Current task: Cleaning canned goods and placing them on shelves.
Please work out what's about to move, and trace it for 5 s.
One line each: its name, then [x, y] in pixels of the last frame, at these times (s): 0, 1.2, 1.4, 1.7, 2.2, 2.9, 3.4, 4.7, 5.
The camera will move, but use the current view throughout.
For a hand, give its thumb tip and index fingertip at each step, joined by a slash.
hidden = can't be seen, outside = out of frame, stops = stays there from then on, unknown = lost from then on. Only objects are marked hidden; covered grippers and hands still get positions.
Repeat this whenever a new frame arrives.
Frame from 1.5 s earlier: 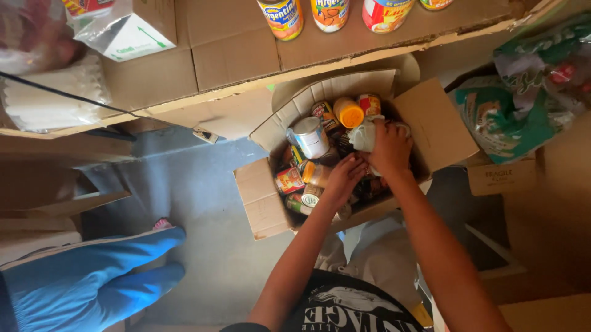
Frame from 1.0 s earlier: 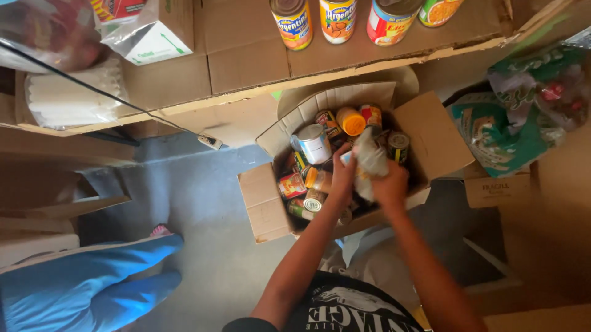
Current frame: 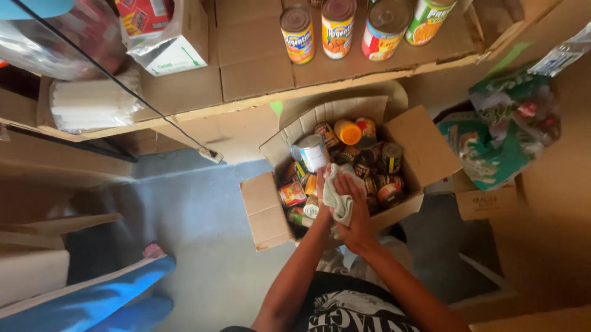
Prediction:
pale gray-green cloth: [340, 196] [388, 172] [377, 182] [372, 184] [394, 167] [352, 175] [360, 173] [376, 170] [380, 164]
light blue and white milk can: hidden [344, 178] [352, 172] [356, 174] [348, 178] [344, 170] [341, 164] [354, 177] [356, 175]
left hand: [330, 168]/[331, 161] [346, 162]/[332, 155] [361, 166]/[329, 143] [375, 178]/[343, 151] [326, 160]/[331, 148] [325, 159]/[348, 153] [335, 161]/[333, 144] [340, 153]/[342, 135] [360, 162]/[349, 142]
right hand: [331, 208]/[335, 178] [378, 169]/[393, 160] [391, 168]/[376, 167] [372, 170]/[359, 169] [391, 168]/[391, 162] [359, 194]/[361, 162] [353, 174]/[357, 153] [373, 154]/[367, 149] [384, 150]/[389, 145]

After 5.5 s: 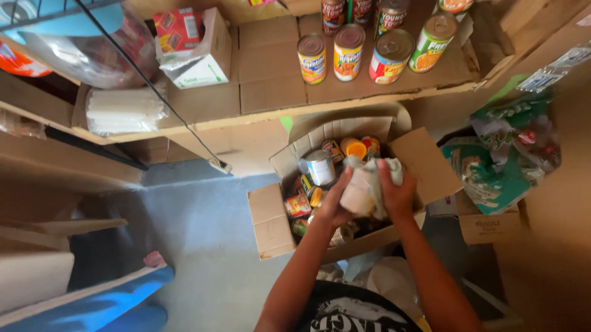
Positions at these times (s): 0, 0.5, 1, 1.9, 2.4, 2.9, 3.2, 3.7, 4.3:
pale gray-green cloth: [382, 177] [380, 167] [376, 172] [364, 185] stops
light blue and white milk can: [360, 190] [333, 178] [340, 179] [322, 101] [282, 64] stops
short yellow and purple Argentina can: [312, 59] [312, 59] [312, 59] [312, 59] [312, 59] [325, 44] outside [360, 1] [353, 3]
left hand: [346, 170]/[368, 172] [324, 165]/[326, 158] [330, 168]/[328, 150] [332, 124]/[302, 89] [303, 89]/[252, 53] [332, 57]/[313, 13] [345, 6]/outside [371, 32]/outside [362, 31]/outside
right hand: [382, 165]/[379, 171] [386, 165]/[410, 157] [345, 194]/[348, 161] [330, 116]/[340, 75] [339, 106]/[336, 85] [350, 97]/[347, 80] [352, 95]/[350, 82] stops

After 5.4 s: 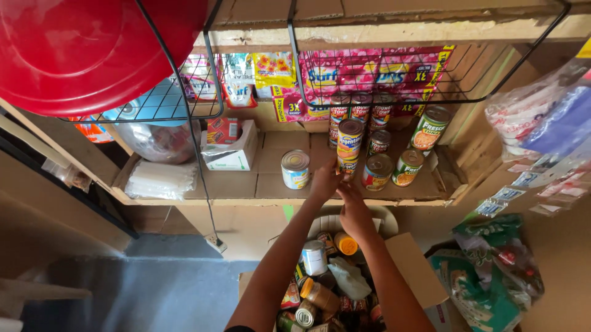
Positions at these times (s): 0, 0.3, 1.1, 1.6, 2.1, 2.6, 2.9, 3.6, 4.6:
light blue and white milk can: [295, 170] [295, 170] [295, 170] [295, 170] [295, 170] [295, 170] [295, 170] [295, 170] [325, 165]
short yellow and purple Argentina can: [349, 139] [352, 133] [357, 124] [354, 120] [357, 122] [356, 119] [358, 117] [353, 124] [353, 124]
orange and white Argentina can: [347, 167] [350, 163] [352, 158] [347, 154] [352, 149] [352, 147] [355, 145] [350, 145] [345, 164]
left hand: [345, 175]/[340, 163] [350, 169]/[341, 145] [359, 156]/[342, 132] [352, 150]/[339, 127] [360, 144]/[344, 127] [356, 135]/[344, 119] [359, 135]/[348, 119] [358, 141]/[336, 116] [327, 174]/[312, 143]
right hand: [347, 205]/[338, 186] [336, 197]/[334, 179] [334, 194]/[334, 176] [377, 126]/[379, 115] [352, 129]/[365, 102] [355, 126]/[364, 97] [357, 126]/[367, 96] [361, 126]/[375, 94] [340, 190]/[334, 185]

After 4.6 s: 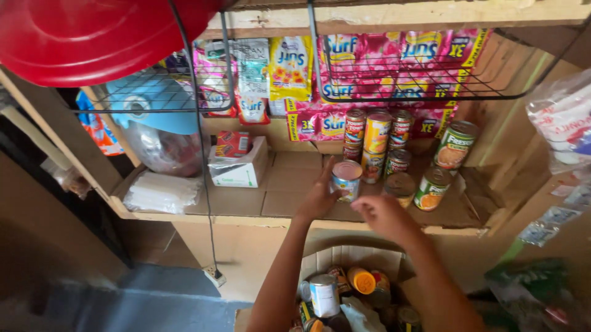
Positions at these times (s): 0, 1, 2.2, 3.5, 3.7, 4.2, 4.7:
pale gray-green cloth: [360, 315] [360, 315] [358, 310] outside outside outside outside
light blue and white milk can: [345, 181] [330, 170] stops
light blue and white milk can: [324, 296] [324, 296] [325, 281] outside outside outside outside
left hand: [347, 192]/[331, 157] [332, 172]/[320, 157] [334, 320]/[341, 306] outside outside outside outside
right hand: [361, 209]/[355, 203] [345, 188]/[341, 167] [359, 328]/[370, 318] outside outside outside outside

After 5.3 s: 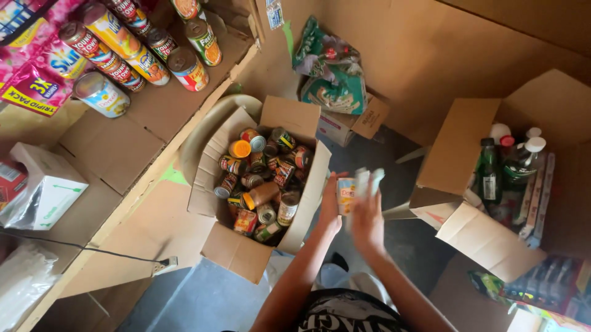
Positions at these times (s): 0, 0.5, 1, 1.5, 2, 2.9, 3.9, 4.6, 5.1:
pale gray-green cloth: [368, 184] [329, 170] [305, 170] [279, 155] [311, 149] [312, 141] [318, 160] [281, 136] [291, 121]
light blue and white milk can: [348, 196] [335, 196] [287, 169] [273, 153] [297, 142] [291, 147] [287, 144] [283, 145] [280, 134]
left hand: [331, 176]/[347, 175] [308, 171]/[321, 162] [289, 166]/[271, 154] [261, 155]/[261, 146] [278, 144]/[268, 135] [268, 153]/[278, 137] [306, 143]/[259, 141] [291, 143]/[254, 135] [299, 141]/[250, 130]
right hand: [365, 191]/[374, 174] [348, 174]/[326, 176] [302, 163]/[295, 160] [284, 174]/[274, 160] [301, 122]/[288, 138] [309, 115]/[297, 134] [309, 143]/[300, 146] [299, 144]/[279, 134] [297, 125]/[287, 121]

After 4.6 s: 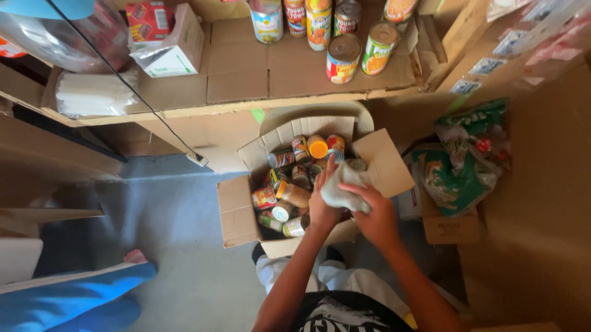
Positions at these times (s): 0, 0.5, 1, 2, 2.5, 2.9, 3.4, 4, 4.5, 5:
pale gray-green cloth: [345, 187] [368, 183] [390, 174] [356, 201] [338, 184] [315, 166] [313, 166] [312, 167] hidden hidden
light blue and white milk can: [344, 187] [350, 180] [351, 190] [345, 185] [319, 183] [260, 185] [285, 166] [296, 106] outside outside
left hand: [351, 192]/[333, 157] [357, 200]/[333, 153] [362, 205]/[349, 161] [342, 174]/[319, 149] [320, 173]/[309, 166] [252, 176]/[252, 179] [287, 174]/[267, 153] [301, 119]/[281, 91] [271, 6]/outside outside
right hand: [352, 206]/[346, 182] [370, 189]/[366, 178] [388, 172]/[386, 165] [365, 177]/[349, 171] [332, 182]/[338, 171] [305, 188]/[312, 165] [294, 181]/[300, 153] [295, 128]/[310, 91] [257, 11]/outside outside

